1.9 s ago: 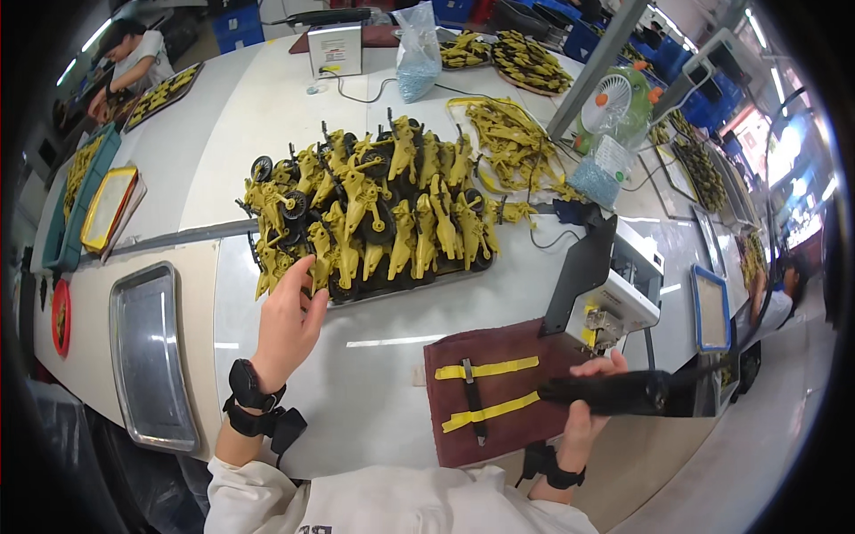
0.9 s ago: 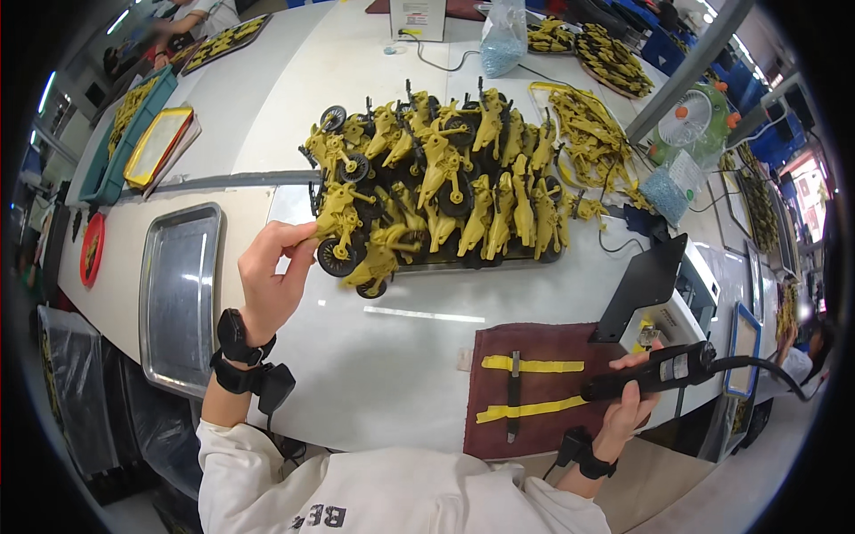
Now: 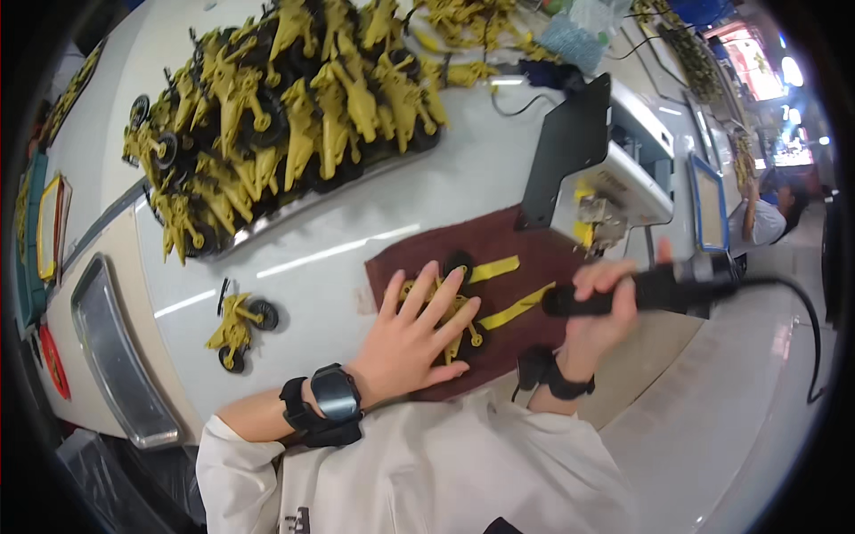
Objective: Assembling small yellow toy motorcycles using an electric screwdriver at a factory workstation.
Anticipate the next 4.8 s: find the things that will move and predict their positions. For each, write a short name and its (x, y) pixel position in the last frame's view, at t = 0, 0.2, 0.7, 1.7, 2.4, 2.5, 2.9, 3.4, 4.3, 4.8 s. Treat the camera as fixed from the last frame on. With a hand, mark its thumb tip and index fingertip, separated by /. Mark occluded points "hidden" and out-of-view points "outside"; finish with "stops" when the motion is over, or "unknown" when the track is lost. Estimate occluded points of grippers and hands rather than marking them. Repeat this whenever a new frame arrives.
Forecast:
black electric screwdriver: (644, 290) (734, 307) (687, 333) (611, 306) (666, 356) (645, 350) (605, 329) (565, 311) (642, 276) (606, 240)
yellow toy motorcycle: (448, 307) (455, 298) (461, 296) (463, 298) (461, 295) (461, 295) (457, 292) stops
left hand: (471, 375)/(480, 309) (472, 358)/(484, 293) (463, 372)/(485, 317) (450, 350)/(471, 317) (465, 355)/(487, 304) (466, 357)/(486, 304) (463, 358)/(482, 308) (457, 360)/(480, 305) (467, 357)/(489, 300) (468, 358)/(491, 300)
right hand: (643, 278)/(669, 241) (756, 318)/(774, 261) (682, 334)/(714, 250) (539, 309)/(583, 249) (646, 373)/(686, 247) (604, 379)/(656, 240) (554, 351)/(592, 231) (463, 324)/(518, 240) (593, 269)/(633, 197) (539, 234)/(580, 173)

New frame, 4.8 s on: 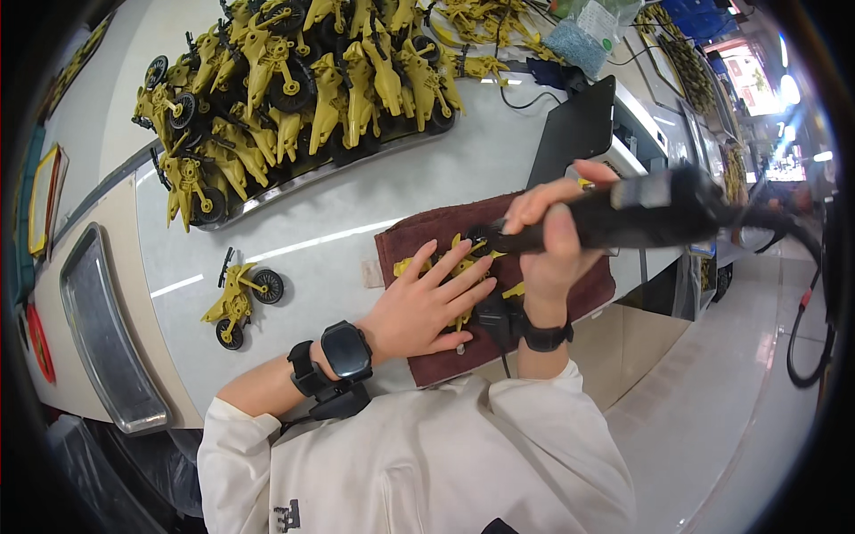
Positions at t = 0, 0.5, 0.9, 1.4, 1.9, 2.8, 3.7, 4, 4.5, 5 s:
black electric screwdriver: (608, 216) (603, 197) (646, 232) (699, 236) (625, 363) (724, 307) (580, 359) (559, 376) (651, 287) (624, 251)
yellow toy motorcycle: (457, 276) (454, 275) (452, 272) (461, 270) (464, 272) (462, 274) (466, 275) (463, 271) (486, 274) (463, 268)
left hand: (470, 336)/(494, 280) (469, 334)/(492, 279) (468, 333)/(490, 279) (465, 332)/(489, 279) (469, 334)/(491, 280) (470, 339)/(494, 284) (466, 332)/(497, 283) (463, 332)/(490, 278) (480, 335)/(500, 283) (464, 323)/(482, 248)
right hand: (551, 207)/(585, 158) (537, 200)/(566, 157) (600, 209)/(629, 165) (682, 218)/(697, 201) (604, 379)/(636, 288) (738, 310)/(748, 255) (510, 394)/(568, 298) (484, 400)/(535, 322) (672, 296)/(685, 228) (637, 255)/(643, 209)

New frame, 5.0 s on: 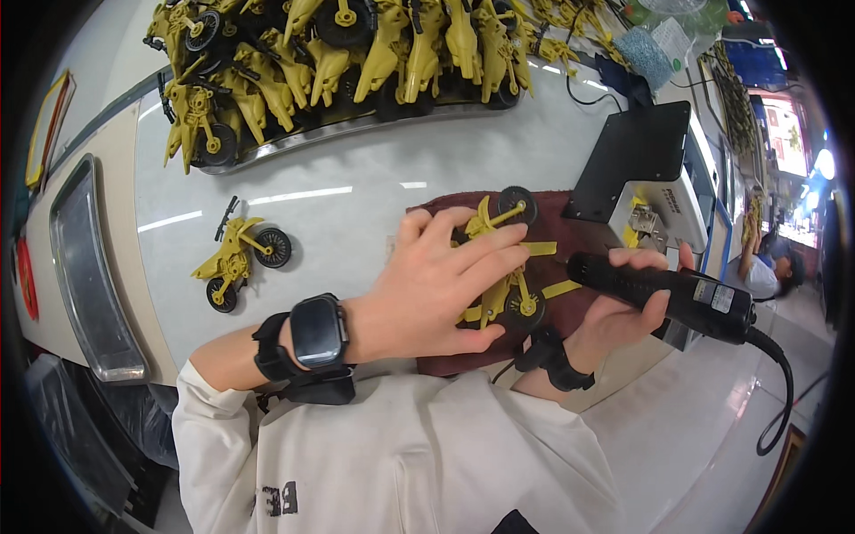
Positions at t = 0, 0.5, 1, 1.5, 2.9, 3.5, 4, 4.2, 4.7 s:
black electric screwdriver: (664, 291) (662, 290) (657, 277) (661, 284) (729, 313) (659, 334) (655, 319) (647, 327) (737, 306)
yellow toy motorcycle: (494, 264) (93, 271) (95, 254) stops
yellow toy motorcycle: (236, 258) (236, 258) (236, 258) (243, 266) (490, 262) stops
shallow silver metal tray: (92, 271) (92, 271) (96, 259) (118, 241) stops
left hand: (486, 327)/(527, 254) (124, 335)/(66, 265) (121, 273)/(106, 245) (235, 295)/(227, 222) (474, 342)/(514, 287) (478, 346)/(508, 289) (478, 347)/(509, 281) (478, 344)/(504, 283) unknown
right hand: (680, 303)/(689, 251) (675, 308)/(681, 235) (688, 290)/(682, 233) (680, 294)/(677, 233) (753, 380)/(757, 259) (659, 434)/(689, 269) (658, 409)/(660, 267) (642, 416)/(644, 279) (761, 377)/(765, 269)

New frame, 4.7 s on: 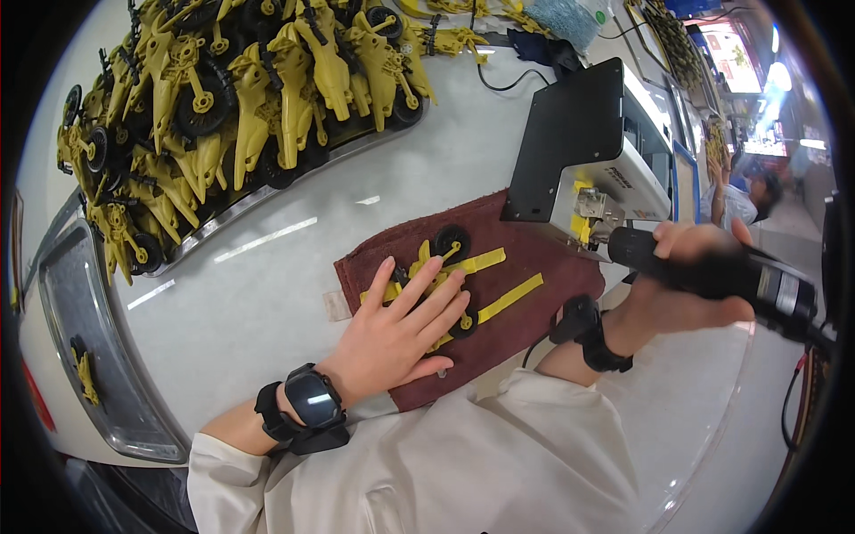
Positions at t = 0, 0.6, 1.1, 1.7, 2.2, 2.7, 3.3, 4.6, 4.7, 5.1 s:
black electric screwdriver: (715, 272) (605, 337) (604, 343) (585, 334) (568, 373) (725, 272) (723, 295) (627, 251) (615, 244) (618, 250)
right hand: (754, 347)/(741, 221) (639, 443)/(639, 251) (631, 450)/(635, 262) (605, 440)/(606, 264) (535, 462)/(516, 307) (771, 341)/(755, 219) (764, 362)/(756, 243) (671, 353)/(617, 175) (663, 347)/(603, 166) (663, 360)/(602, 190)

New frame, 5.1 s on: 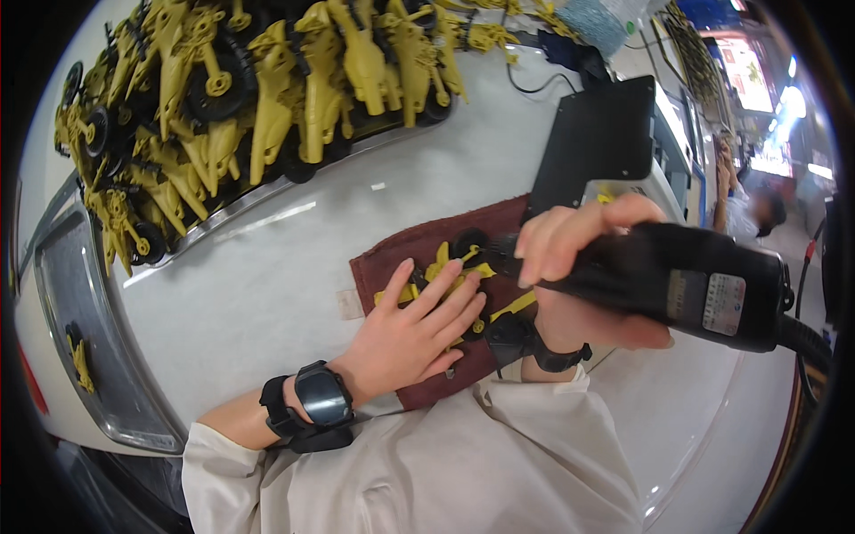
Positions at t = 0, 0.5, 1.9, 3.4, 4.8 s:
black electric screwdriver: (648, 278) (717, 316) (603, 404) (584, 452) (633, 295)
left hand: (460, 353)/(481, 299) (458, 353)/(478, 298) (456, 355)/(481, 301) (446, 349)/(482, 299) (445, 340)/(472, 281)
right hand: (675, 383)/(640, 219) (745, 374)/(738, 264) (604, 467)/(609, 369) (564, 510)/(572, 411) (661, 319)/(659, 243)

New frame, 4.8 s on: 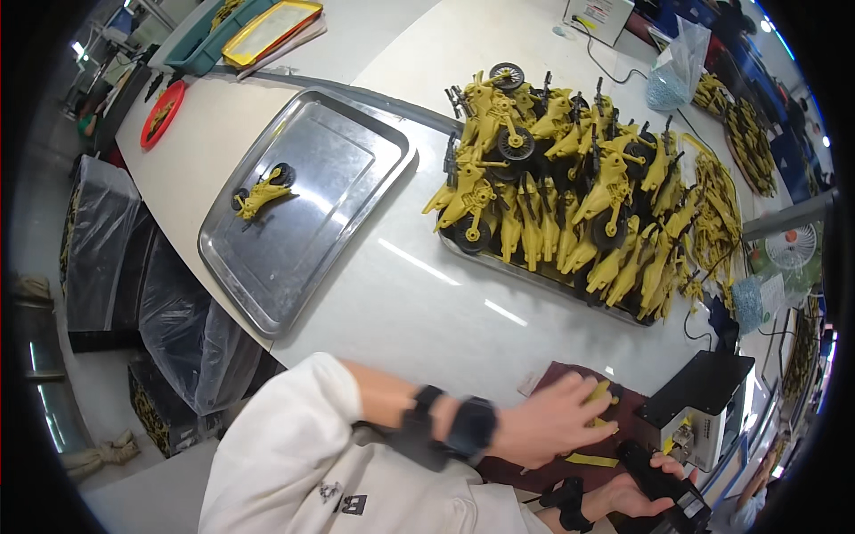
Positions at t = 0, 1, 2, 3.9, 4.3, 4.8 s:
black electric screwdriver: (661, 485) (677, 474) (688, 513) (713, 505) (665, 511) (663, 482)
yellow toy motorcycle: (593, 409) (251, 216) stops
yellow toy motorcycle: (609, 191) (605, 167) (576, 415) stops
left hand: (554, 439)/(605, 412) (565, 180)/(634, 130) (542, 452)/(584, 432) (541, 452)/(584, 434) (541, 450)/(582, 433) (542, 452)/(573, 436)
right hand: (670, 503)/(695, 461) (673, 493)/(699, 442) outside/(726, 488) unknown

